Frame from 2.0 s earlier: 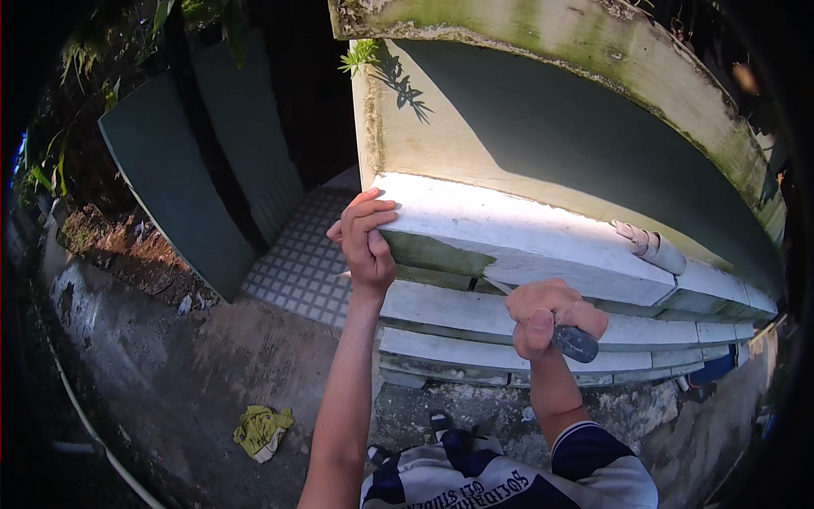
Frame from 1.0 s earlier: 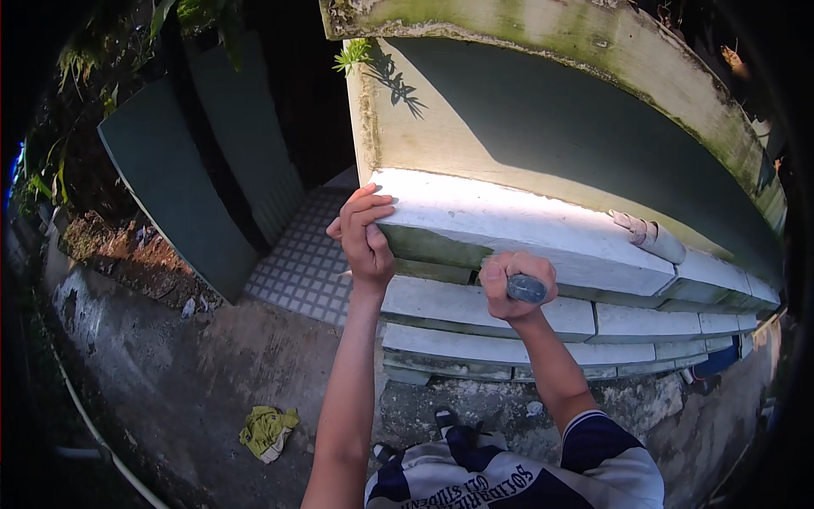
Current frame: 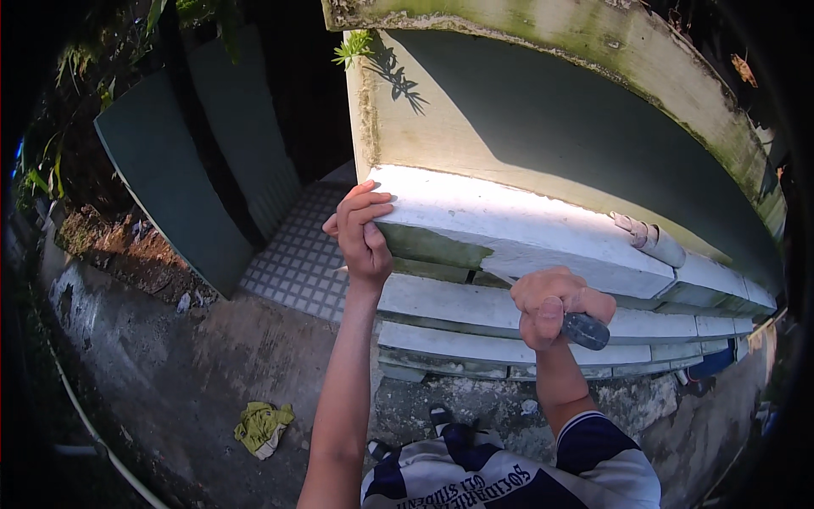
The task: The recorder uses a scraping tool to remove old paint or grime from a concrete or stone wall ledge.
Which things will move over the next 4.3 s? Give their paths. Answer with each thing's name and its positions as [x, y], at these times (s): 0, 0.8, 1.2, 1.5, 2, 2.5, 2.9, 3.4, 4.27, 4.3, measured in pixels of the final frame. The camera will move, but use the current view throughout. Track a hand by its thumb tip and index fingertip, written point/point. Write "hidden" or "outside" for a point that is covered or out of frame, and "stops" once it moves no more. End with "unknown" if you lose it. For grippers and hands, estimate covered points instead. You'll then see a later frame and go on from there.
dark-handled metal scraper: [579, 327] [576, 310] [522, 282] [573, 304] [569, 317] [579, 322] [565, 316] [573, 339] [584, 336] [568, 323]
right hand: [531, 292]/[555, 299] [527, 275]/[548, 286] [505, 255]/[524, 275] [536, 269]/[566, 278] [540, 282]/[569, 293] [525, 276]/[544, 302] [533, 276]/[555, 307] [516, 296]/[533, 314] [527, 283]/[548, 307] [517, 276]/[538, 300]

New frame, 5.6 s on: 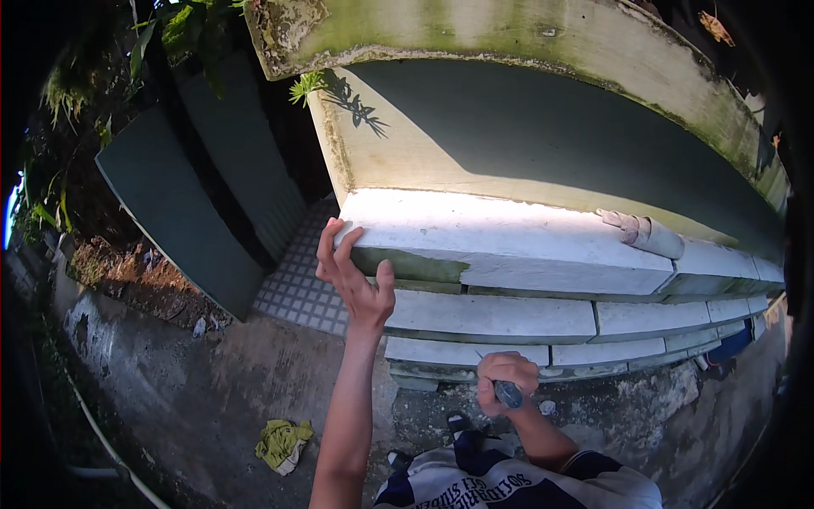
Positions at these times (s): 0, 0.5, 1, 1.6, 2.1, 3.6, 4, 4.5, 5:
dark-handled metal scraper: [506, 392] [550, 381] [565, 342] [540, 312] [548, 315] [567, 343] [536, 301] [569, 338] [582, 350]
left hand: [391, 265]/[370, 239] [416, 267]/[359, 238] [380, 234]/[384, 214] [370, 238]/[382, 220] stops
right hand: [482, 376]/[491, 380] [526, 376]/[532, 377] [604, 380]/[593, 377] [593, 348]/[575, 350] [607, 353]/[577, 356] [578, 347]/[553, 348] [593, 351]/[567, 353] [589, 350]/[566, 352] [546, 333]/[537, 338]

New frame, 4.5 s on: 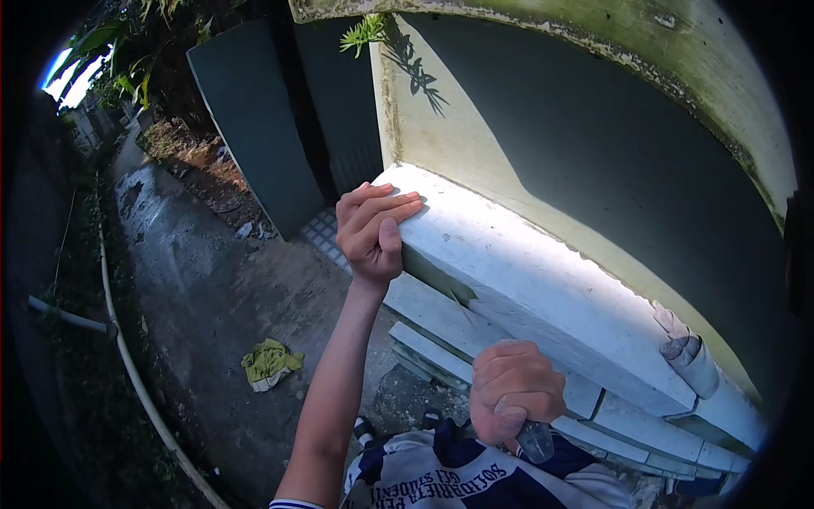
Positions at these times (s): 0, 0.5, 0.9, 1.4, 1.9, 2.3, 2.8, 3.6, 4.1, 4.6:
dark-handled metal scraper: [533, 436] [534, 460] [525, 391] [510, 382] [514, 375] [532, 406] [469, 405] [456, 464] [446, 475] [416, 444]
right hand: [540, 465]/[524, 446] [507, 422]/[501, 417] [542, 468]/[525, 449] [541, 458]/[520, 446] [547, 454]/[522, 443] [549, 458]/[526, 450] [463, 379]/[469, 391] [436, 449]/[461, 437] [448, 460]/[447, 461] [410, 434]/[412, 430]

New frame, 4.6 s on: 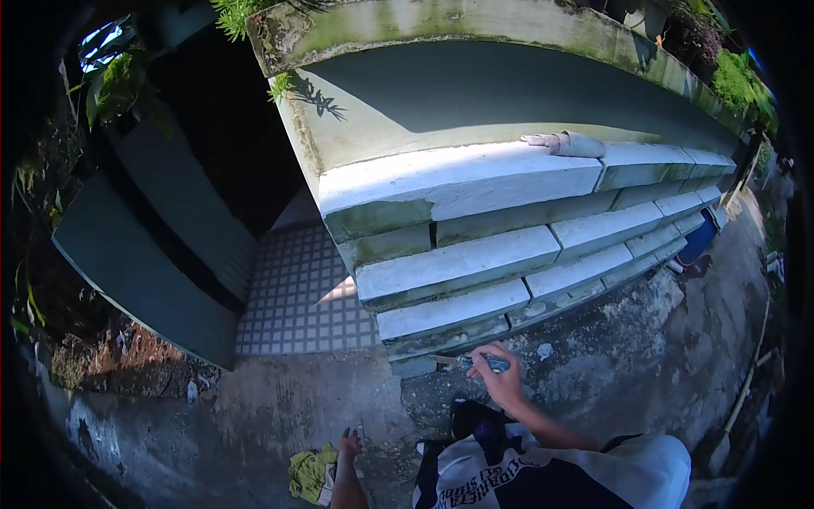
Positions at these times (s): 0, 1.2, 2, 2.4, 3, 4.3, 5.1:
dark-handled metal scraper: [476, 363] [529, 236] [539, 216] [558, 229] [543, 235] [537, 227] [544, 229]
left hand: [349, 435]/[341, 431] [320, 216]/[332, 211] [325, 216]/[338, 211] [325, 217]/[336, 213] stops
right hand: [464, 360]/[462, 358] [550, 232]/[544, 217] [537, 192]/[580, 208] [542, 199]/[585, 213] [519, 211]/[571, 226] [538, 206]/[589, 222] [532, 210]/[555, 212]

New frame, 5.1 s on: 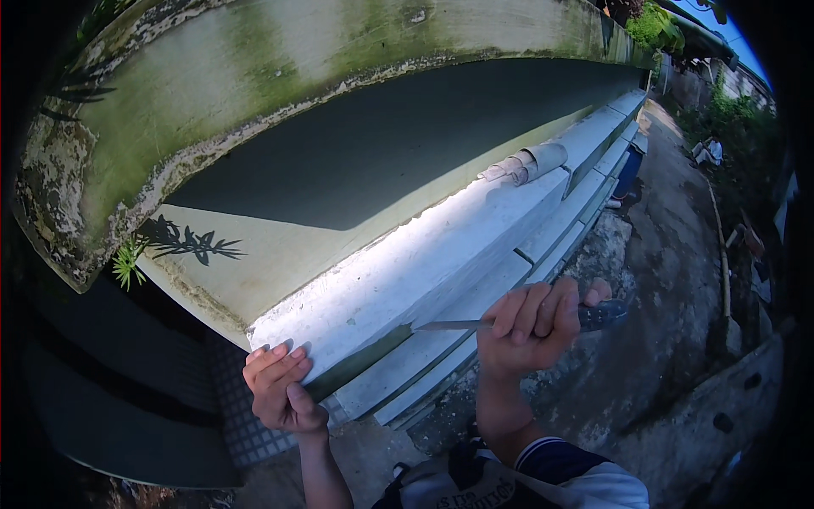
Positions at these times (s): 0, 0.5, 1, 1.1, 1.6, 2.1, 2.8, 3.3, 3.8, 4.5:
dark-handled metal scraper: [586, 317] [578, 314] [574, 305] [567, 305] [575, 309] [587, 314] [566, 319] [537, 312] [568, 316] [586, 311]
right hand: [567, 297]/[593, 289] [552, 286]/[564, 295] [560, 280]/[569, 289] [559, 279]/[564, 291] [553, 282]/[565, 292] [559, 286]/[571, 298] [543, 289]/[559, 302] [506, 294]/[527, 305] [545, 288]/[561, 301] [556, 284]/[566, 294]

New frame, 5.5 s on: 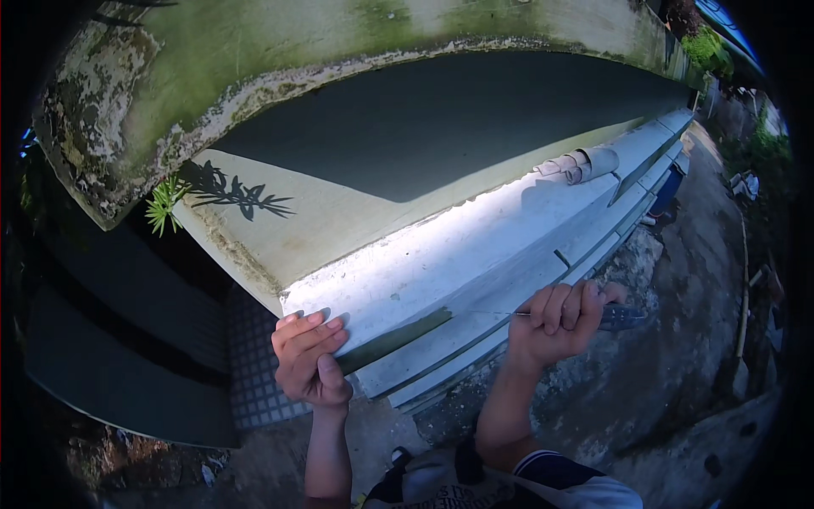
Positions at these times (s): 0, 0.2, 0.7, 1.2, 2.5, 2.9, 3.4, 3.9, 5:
dark-handled metal scraper: [608, 317] [597, 312] [620, 322] [617, 325] [613, 326] [596, 323] [591, 320] [587, 326] [576, 330]
right hand: [605, 288]/[609, 300] [603, 285]/[612, 296] [601, 292]/[608, 303] [587, 292]/[601, 304] [582, 294]/[596, 305] [575, 294]/[590, 303] [577, 292]/[587, 305] [574, 297]/[581, 308] [568, 309]/[572, 319]

